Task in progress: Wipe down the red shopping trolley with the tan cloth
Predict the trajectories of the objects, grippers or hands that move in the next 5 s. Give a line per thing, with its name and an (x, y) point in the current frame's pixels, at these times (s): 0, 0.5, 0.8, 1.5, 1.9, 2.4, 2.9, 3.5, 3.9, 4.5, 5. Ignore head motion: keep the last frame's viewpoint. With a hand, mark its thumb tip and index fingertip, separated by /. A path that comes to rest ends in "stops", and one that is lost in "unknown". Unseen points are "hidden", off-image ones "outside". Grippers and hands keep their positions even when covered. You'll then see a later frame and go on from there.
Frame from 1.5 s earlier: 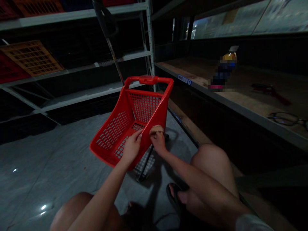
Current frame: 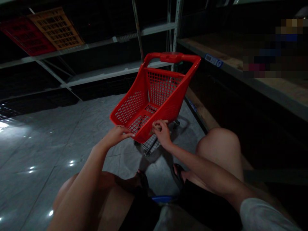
red shopping trolley: (155, 100) (158, 94) (162, 90) (163, 88) (161, 91) (159, 95) (152, 95) (151, 95) (153, 95) stops
tan cloth: (159, 124) (150, 135) (164, 112) (168, 120) (179, 114) (192, 117) (178, 117) (173, 124) (176, 128) (171, 133) (176, 134)
left hand: (135, 136)/(133, 137) (143, 128)/(140, 132) (150, 123)/(147, 126) (149, 113)/(143, 112) (158, 117)/(150, 117) (165, 121)/(160, 121) (165, 120)/(163, 121) (163, 121)/(165, 120) (165, 121)/(167, 120) (163, 122)/(160, 124) (172, 127)/(168, 127)
right hand: (154, 129)/(154, 126) (147, 145)/(142, 143) (154, 128)/(151, 124) (164, 127)/(162, 125) (171, 123)/(170, 121) (182, 126)/(179, 122) (177, 124)/(174, 121) (175, 125)/(175, 119) (175, 128)/(179, 125) (168, 133)/(169, 131) (171, 138)/(172, 135)

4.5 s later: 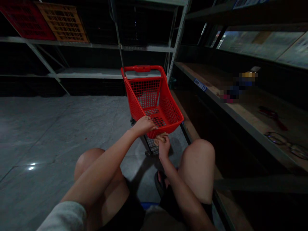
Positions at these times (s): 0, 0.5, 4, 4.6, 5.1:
red shopping trolley: (152, 103) (151, 104) (138, 115) (139, 118) (139, 118)
tan cloth: (161, 138) (165, 140) (153, 156) (157, 154) (157, 144)
left hand: (156, 127)/(152, 128) (163, 133)/(160, 132) (140, 149)/(134, 153) (135, 150)/(131, 154) (150, 147)/(143, 146)
right hand: (158, 138)/(160, 137) (160, 143)/(162, 141) (153, 156)/(149, 158) (162, 154)/(161, 160) (156, 146)/(155, 147)

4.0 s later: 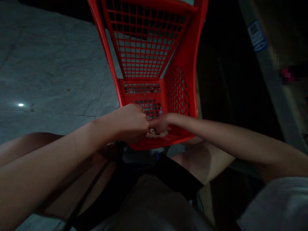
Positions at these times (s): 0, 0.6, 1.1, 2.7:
red shopping trolley: (150, 74) (150, 80) (151, 82) (158, 81)
tan cloth: (156, 133) (165, 136) (170, 127) (172, 125)
left hand: (146, 130)/(136, 133) (139, 130)/(132, 133) (162, 132)/(149, 125) (176, 111)/(176, 111)
right hand: (157, 133)/(152, 135) (172, 138)/(169, 145) (169, 129)/(166, 130) (187, 72)/(181, 79)

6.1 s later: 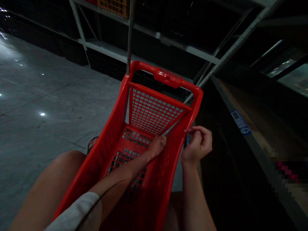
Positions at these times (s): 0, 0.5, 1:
red shopping trolley: (139, 144) (144, 135) (143, 140)
tan cloth: hidden (190, 111) (142, 89)
left hand: (163, 145)/(166, 144) (188, 109)/(193, 105) (137, 85)/(138, 89)
right hand: (197, 131)/(193, 129) (190, 123)/(193, 117) (183, 123)/(178, 120)

